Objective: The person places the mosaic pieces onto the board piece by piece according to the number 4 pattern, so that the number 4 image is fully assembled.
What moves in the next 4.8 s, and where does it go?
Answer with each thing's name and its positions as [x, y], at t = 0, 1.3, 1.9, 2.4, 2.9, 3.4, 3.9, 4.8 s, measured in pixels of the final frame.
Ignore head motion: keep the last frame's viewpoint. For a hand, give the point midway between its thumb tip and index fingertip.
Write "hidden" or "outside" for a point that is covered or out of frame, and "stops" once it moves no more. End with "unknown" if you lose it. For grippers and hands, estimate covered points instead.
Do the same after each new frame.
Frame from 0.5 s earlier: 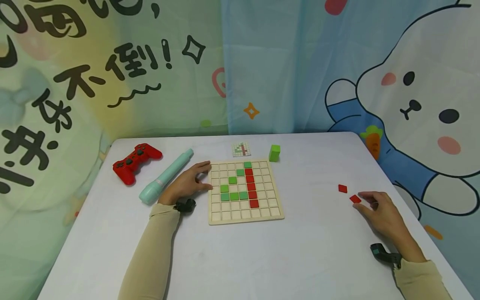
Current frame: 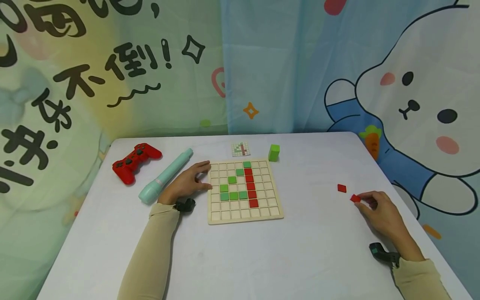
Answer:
red square mosaic tile: [355, 198] [282, 201] [258, 211] stops
red square mosaic tile: [342, 188] [342, 188] [342, 188] [342, 188] [341, 188] [341, 187] [342, 187] [309, 185]
right hand: [361, 199] [287, 202] [264, 211] [260, 216] [326, 181] [348, 183] [348, 188] [315, 187]

